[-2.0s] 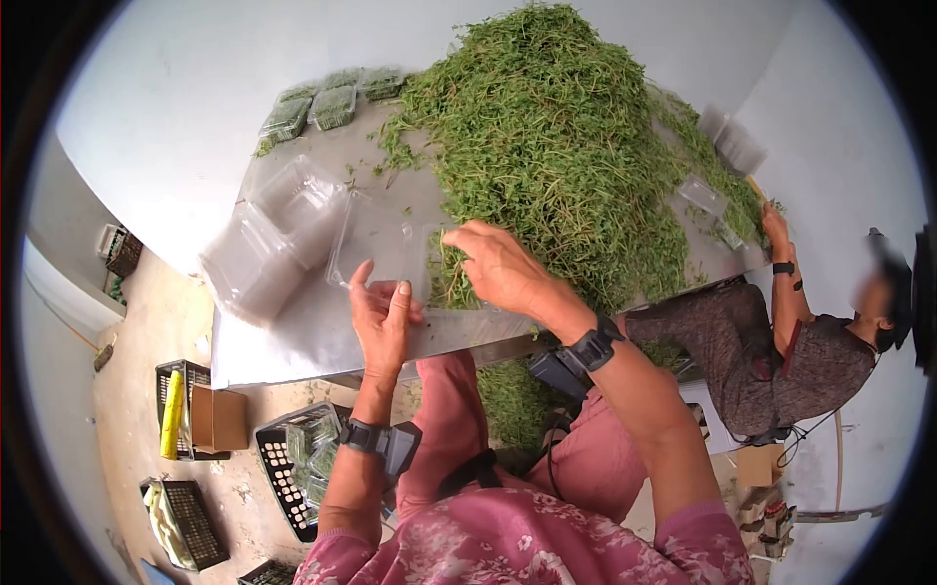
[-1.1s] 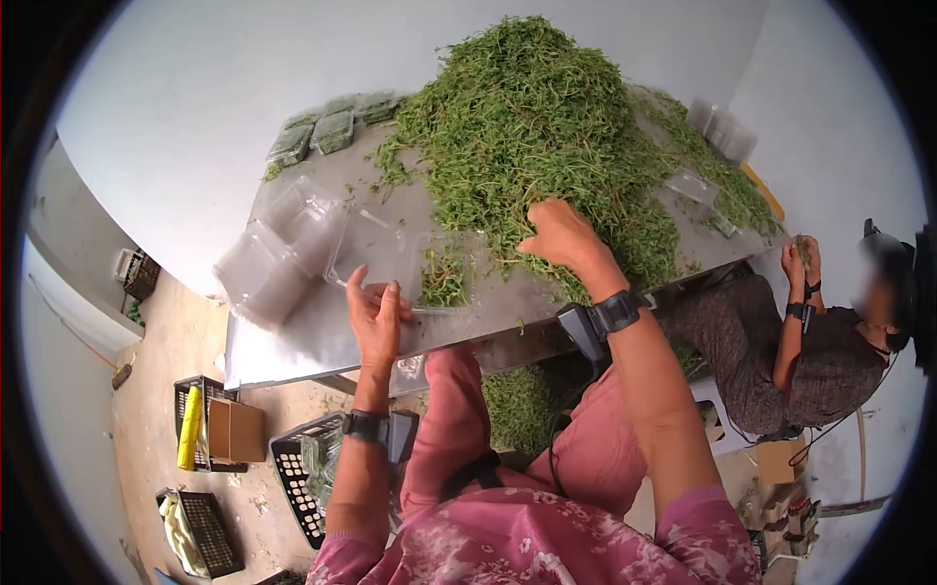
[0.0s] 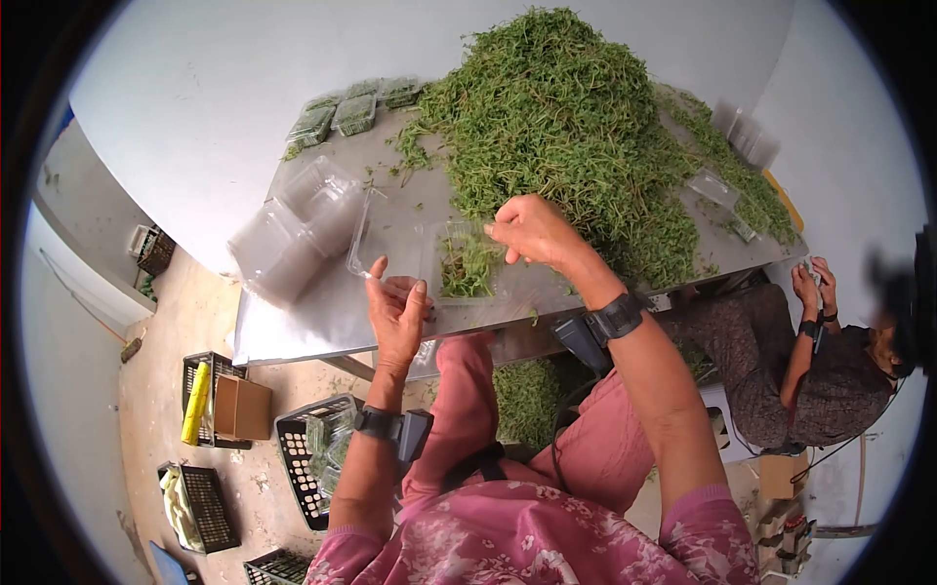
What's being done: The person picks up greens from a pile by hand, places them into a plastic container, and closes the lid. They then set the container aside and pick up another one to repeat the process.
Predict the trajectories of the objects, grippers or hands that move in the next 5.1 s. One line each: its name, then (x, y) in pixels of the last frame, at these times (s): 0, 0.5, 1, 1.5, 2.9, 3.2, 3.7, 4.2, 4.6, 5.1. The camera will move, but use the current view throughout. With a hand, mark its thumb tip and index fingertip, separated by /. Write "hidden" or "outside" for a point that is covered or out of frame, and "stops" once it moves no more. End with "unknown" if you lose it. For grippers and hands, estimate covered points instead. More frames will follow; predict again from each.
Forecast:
right hand: (491, 228)/(500, 231) (473, 286)/(476, 285) (529, 231)/(534, 226) (565, 264)/(575, 248) (575, 222)/(575, 209) (573, 197)/(582, 170) (479, 238)/(491, 229) (469, 281)/(464, 275) (465, 280)/(455, 280) (476, 266)/(464, 268)

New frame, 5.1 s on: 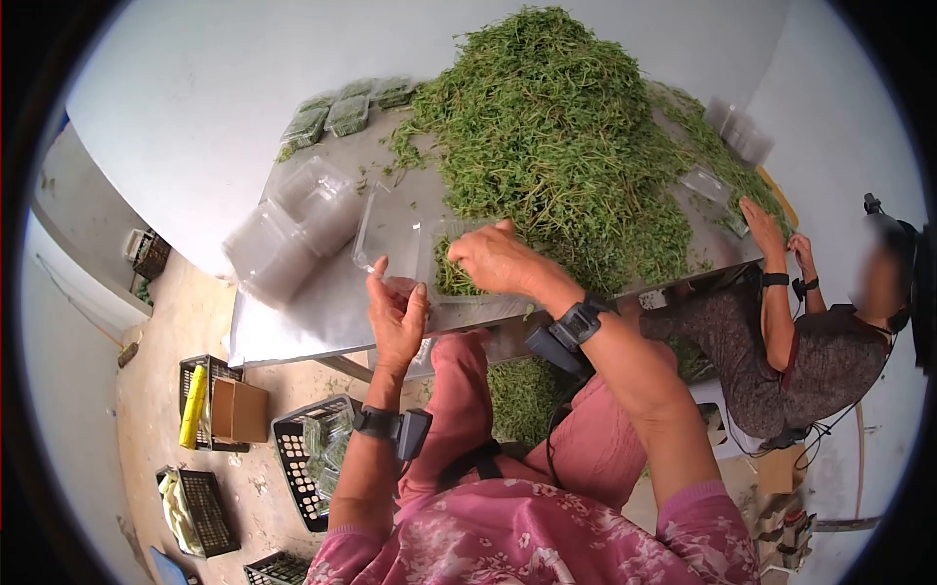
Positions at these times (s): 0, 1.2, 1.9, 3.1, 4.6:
left hand: (421, 287)/(387, 260) (416, 284)/(381, 260) (416, 285)/(382, 261) (417, 285)/(383, 261) (498, 325)/(490, 288)
right hand: (470, 263)/(458, 266) (559, 222)/(550, 186) (553, 176)/(557, 166) (473, 275)/(462, 286) (486, 224)/(493, 227)

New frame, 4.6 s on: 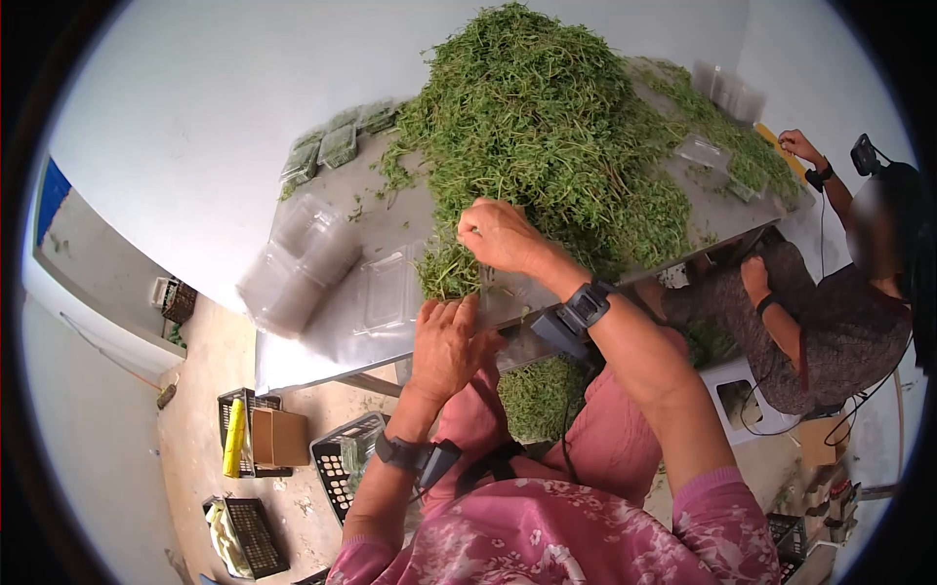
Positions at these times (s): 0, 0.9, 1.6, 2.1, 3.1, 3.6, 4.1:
right hand: (464, 235)/(473, 236) (533, 256)/(532, 251) (468, 234)/(488, 246) (510, 204)/(524, 213) (448, 208)/(448, 201) (519, 190)/(537, 193) (510, 231)/(519, 214)

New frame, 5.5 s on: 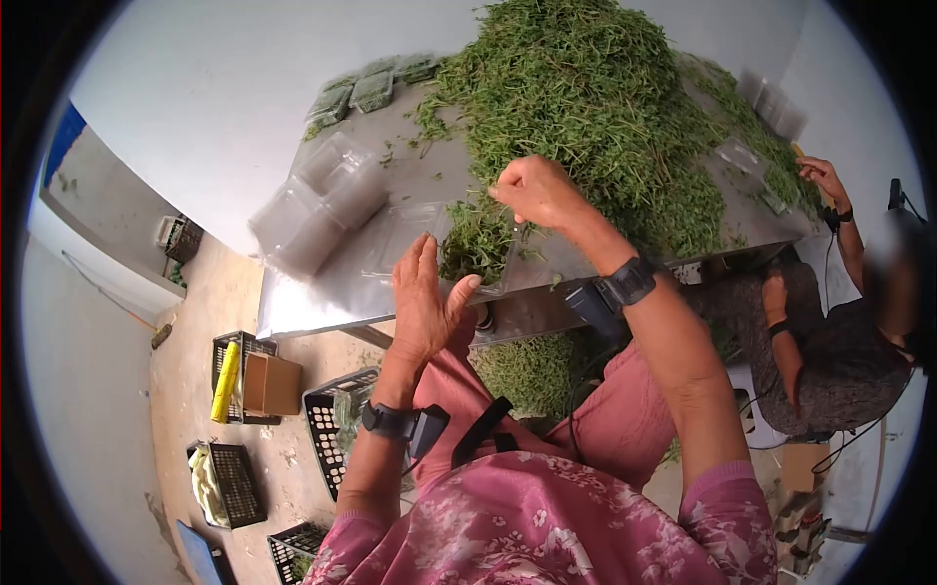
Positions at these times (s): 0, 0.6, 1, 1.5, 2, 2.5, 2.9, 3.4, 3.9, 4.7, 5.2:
left hand: (477, 280)/(429, 239) (507, 285)/(471, 245) (507, 281)/(469, 245) (509, 278)/(470, 256) (509, 277)/(469, 256) (493, 284)/(462, 241) (523, 304)/(497, 254) (515, 302)/(498, 256) (504, 308)/(497, 253) (516, 293)/(476, 242) (496, 293)/(456, 232)
right hand: (491, 195)/(504, 199) (512, 198)/(509, 183) (526, 211)/(521, 199) (535, 194)/(532, 192) (544, 145)/(542, 148) (501, 201)/(493, 194) (505, 207)/(491, 205) (505, 198)/(500, 198) (483, 208)/(474, 202) (541, 261)/(555, 251) (511, 198)/(513, 194)

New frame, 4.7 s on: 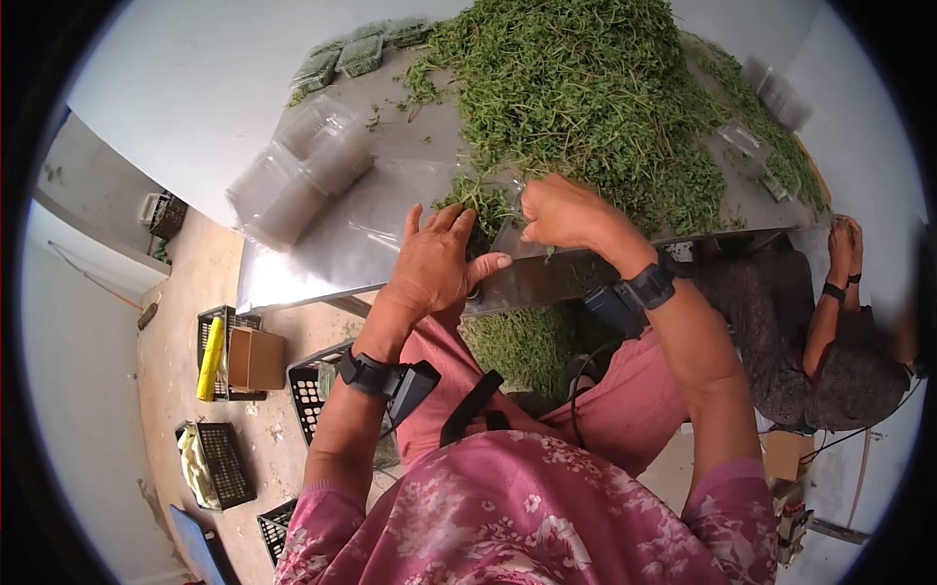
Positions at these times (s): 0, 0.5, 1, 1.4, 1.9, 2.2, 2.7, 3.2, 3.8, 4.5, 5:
bunch of leafy greens: (476, 206) (478, 211) (461, 221) (459, 210) (472, 205) (466, 200) (464, 197) (460, 195) stops
left hand: (509, 264)/(466, 209) (487, 263)/(445, 197) (474, 253)/(431, 195) (463, 235)/(444, 185) (448, 231)/(457, 203) (437, 221)/(452, 196) (466, 228)/(450, 191) (480, 242)/(451, 202) (465, 257)/(424, 209) (455, 254)/(418, 213) (442, 256)/(398, 210)
right hand: (535, 231)/(550, 221) (506, 162)/(508, 158) (489, 218)/(477, 211) (473, 203)/(468, 205) (613, 153)/(624, 157) (633, 195)/(650, 197) (631, 207)/(636, 208) (600, 173)/(607, 172) (558, 135)/(567, 114) (568, 62)/(573, 59) (449, 78)/(454, 72)

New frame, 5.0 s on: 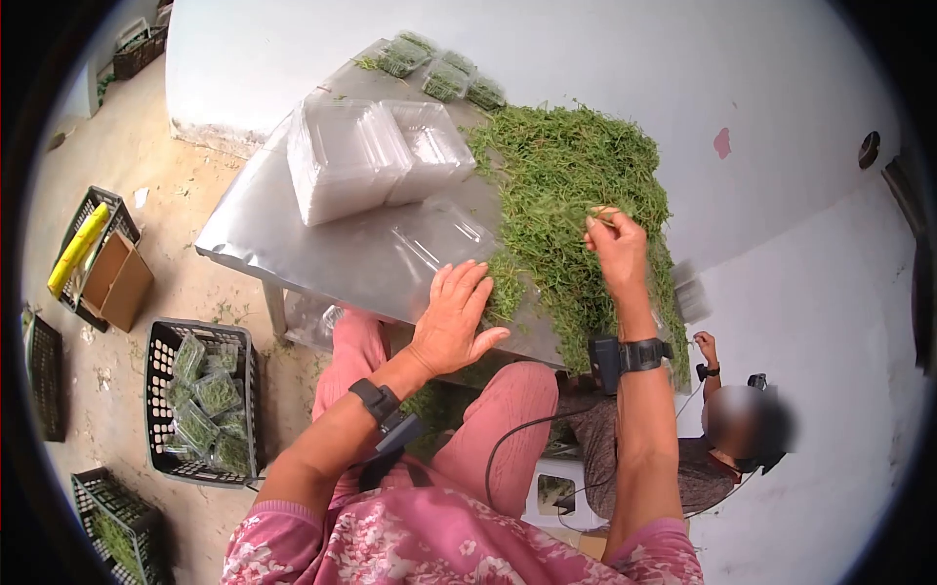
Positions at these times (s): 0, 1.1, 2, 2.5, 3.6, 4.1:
bunch of leafy greens: (502, 287) (495, 294) (497, 291) (494, 291) (482, 288) (481, 287)
left hand: (502, 334)/(489, 279) (483, 307)/(484, 294) (488, 311)/(490, 292) (485, 307)/(487, 279) (395, 406)/(376, 405) (374, 349)/(361, 375)
right hand: (588, 221)/(588, 215) (510, 272)/(499, 266) (516, 281)/(513, 273) (518, 284)/(515, 276) (495, 299)/(500, 284) (494, 297)/(501, 282)

